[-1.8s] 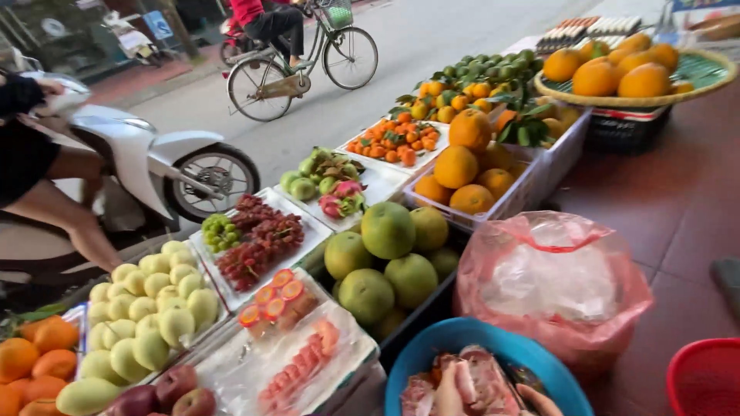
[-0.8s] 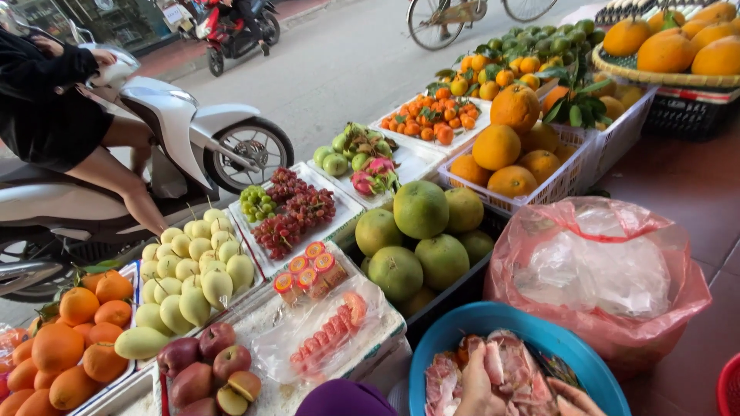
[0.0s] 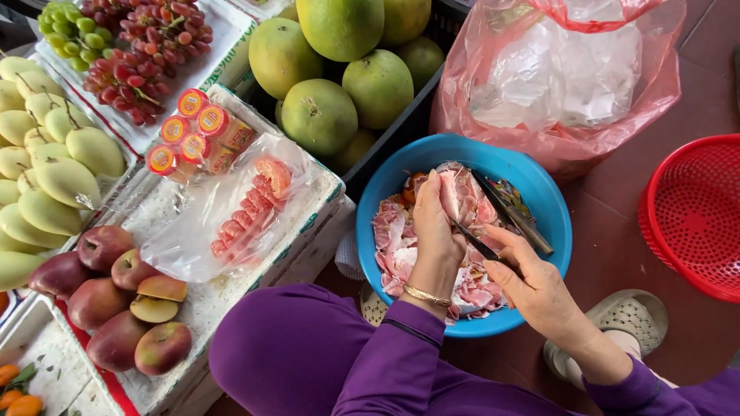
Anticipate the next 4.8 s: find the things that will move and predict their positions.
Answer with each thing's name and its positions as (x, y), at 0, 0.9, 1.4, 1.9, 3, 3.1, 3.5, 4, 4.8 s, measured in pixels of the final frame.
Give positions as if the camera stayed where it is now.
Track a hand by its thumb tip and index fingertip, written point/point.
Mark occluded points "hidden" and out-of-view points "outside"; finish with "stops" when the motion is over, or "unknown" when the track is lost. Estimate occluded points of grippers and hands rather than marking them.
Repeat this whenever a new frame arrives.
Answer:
small knife with brown handle: (489, 254) (493, 237) (512, 234) (492, 212) (494, 279) (499, 303) (510, 304) stops
pink pomelo segment: (451, 196) (470, 201) (480, 207) (478, 214) (465, 210) (464, 204) (476, 209) (480, 213) (506, 188)
left hand: (430, 177)/(441, 175) (453, 175)/(458, 193) (467, 176)/(469, 202) (474, 183)/(475, 181) (457, 184)/(476, 193) (454, 177)/(473, 183) (458, 180)/(469, 190) (460, 179)/(473, 196) (507, 181)/(509, 166)
right hand: (492, 272)/(487, 228) (492, 257)/(492, 214) (508, 250)/(513, 205) (492, 225)/(484, 191) (487, 270)/(489, 268) (472, 291)/(492, 286) (485, 214)/(487, 203) (498, 217)/(489, 218) (526, 195)/(518, 203)

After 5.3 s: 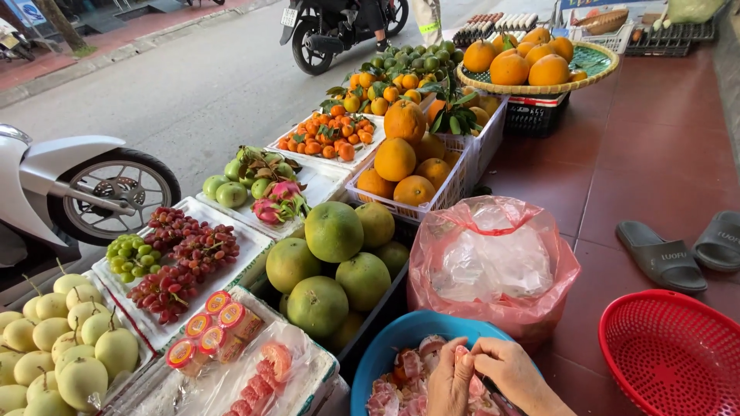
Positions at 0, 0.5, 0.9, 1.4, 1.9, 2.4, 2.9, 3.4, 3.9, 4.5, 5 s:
pink pomelo segment: (464, 357) (452, 355) (449, 364) (445, 373) (438, 371) (451, 368) (453, 366) (460, 370) (457, 377) (434, 372) (439, 376)
left hand: (466, 354)/(465, 343) (435, 340)/(449, 337) (428, 353)/(442, 343) (430, 352)/(446, 351) (413, 350)/(429, 339) (438, 357)/(427, 362) (440, 359)/(430, 360) (450, 367)/(457, 350) (437, 366)/(461, 354) (412, 354)/(429, 348) (422, 360)/(426, 353)
right hand: (472, 361)/(472, 371) (468, 366)/(467, 371) (460, 383)/(461, 389) (459, 368)/(472, 377) outside (462, 375)/(463, 368) (472, 367)/(466, 364) (468, 367)/(461, 364) (467, 371)/(466, 371) (475, 362)/(469, 378) (453, 389)/(455, 394)

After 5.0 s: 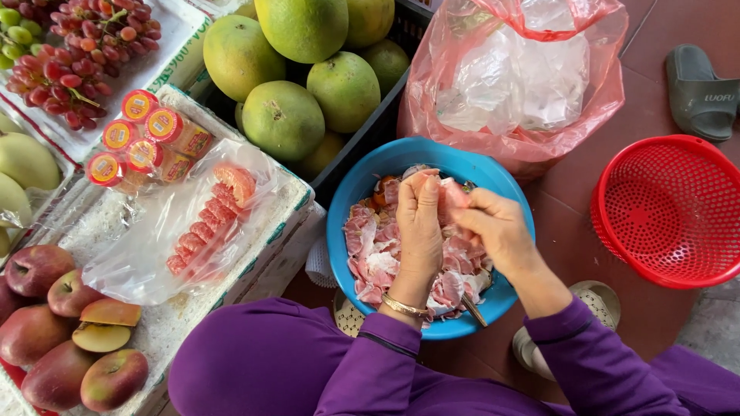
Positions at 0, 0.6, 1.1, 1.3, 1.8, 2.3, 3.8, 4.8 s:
pink pomelo segment: (446, 200) (432, 201) (446, 195) (443, 206) (442, 214) stops
left hand: (432, 182)/(435, 173) (407, 175)/(434, 165) (427, 183)/(439, 162) (429, 187)/(440, 175) (431, 191)/(439, 189) stops
right hand: (457, 214)/(458, 218) (480, 218)/(481, 225) (457, 202)/(457, 192) (456, 203)/(452, 201) (457, 215)/(455, 213) (456, 218)/(457, 214) (480, 211)/(483, 222) (459, 224)/(454, 221)

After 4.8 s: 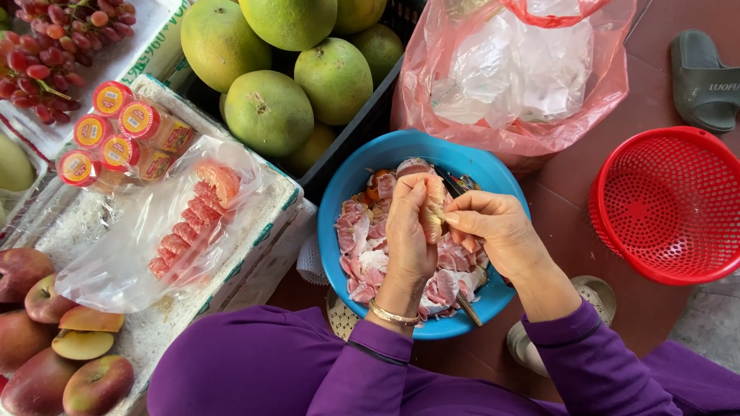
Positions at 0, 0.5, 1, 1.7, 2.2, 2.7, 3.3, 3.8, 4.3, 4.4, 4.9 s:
pink pomelo segment: (434, 209) (432, 209) (445, 204) (448, 204) (455, 209) (428, 218) (434, 226) (444, 224) (442, 227) (442, 228) (448, 229)
left hand: (420, 184)/(430, 180) (408, 180)/(433, 179) (428, 189)/(441, 180) (434, 197)/(447, 184) (445, 202)/(454, 188) (402, 190)/(426, 187) (408, 194)/(436, 194) (424, 197)/(444, 198) (419, 196)/(441, 196) (423, 196)/(443, 197) (432, 198)/(449, 203)
right hand: (451, 220)/(447, 216) (454, 222)/(454, 213) (452, 212)/(455, 226) (457, 217)/(457, 208) (445, 224)/(448, 226) (448, 240)/(444, 223) (449, 242)/(444, 240) (451, 243)/(451, 243) stops

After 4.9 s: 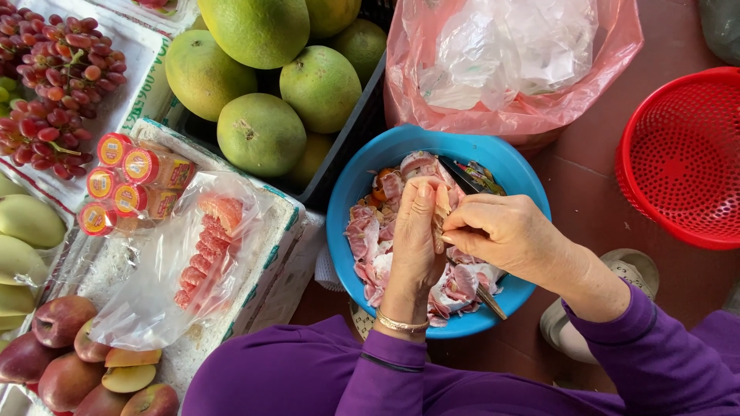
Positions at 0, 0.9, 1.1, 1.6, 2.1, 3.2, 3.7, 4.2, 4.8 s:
small knife with brown handle: (487, 299) (487, 299) (487, 299) (487, 299) (487, 299) (508, 217) (486, 222) (485, 208) (466, 147)
pink pomelo segment: (441, 215) (438, 208) (428, 206) (437, 206) (417, 198) (412, 193) (420, 193) (420, 200) (397, 198)
left hand: (419, 185)/(439, 187) (419, 174)/(440, 173) (407, 173)/(427, 170) (417, 176)/(441, 179) (392, 175)/(406, 150) (382, 161)/(410, 153) (387, 161)/(415, 164) (385, 171)/(420, 155) (359, 169)/(393, 175)
right hand: (448, 232)/(449, 232) (457, 230)/(453, 227) (477, 231)/(476, 217) (444, 222)/(441, 204) (475, 256)/(468, 227) (526, 232)/(505, 195) (507, 245)/(491, 192) (494, 212)/(486, 158) (482, 145)/(470, 56)

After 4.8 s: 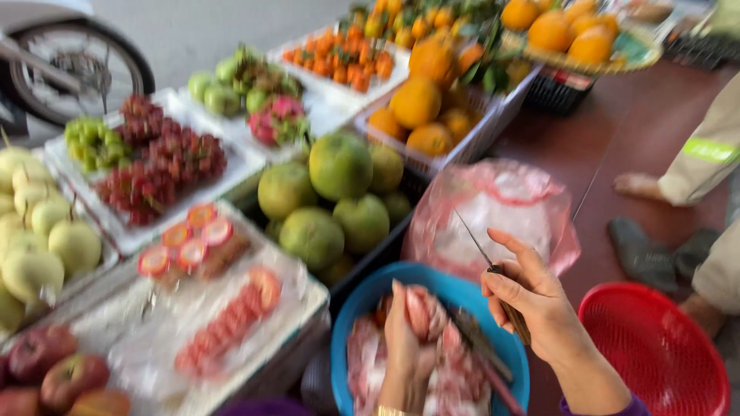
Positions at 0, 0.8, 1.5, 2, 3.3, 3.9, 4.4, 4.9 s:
small knife with brown handle: (495, 273) (451, 341) (453, 341) (454, 336) (464, 336) (466, 334) (473, 335) (472, 333)
pink pomelo segment: (419, 313) (422, 304) (430, 310) (436, 311) (445, 319) (448, 321) (451, 329) (451, 330)
left hand: (394, 285)/(420, 295) (395, 278)/(418, 295) (404, 284)/(426, 301) (415, 290)/(433, 306) (435, 291)/(447, 308) (436, 294)/(447, 315) (441, 301)/(454, 318) (442, 300)/(455, 312)
right hand: (494, 280)/(489, 234) (458, 368)/(450, 320) (460, 367)/(448, 320) (461, 369)/(454, 319) (480, 370)/(461, 318) (477, 367)/(464, 318) (486, 351)/(463, 319) (491, 347)/(467, 318)

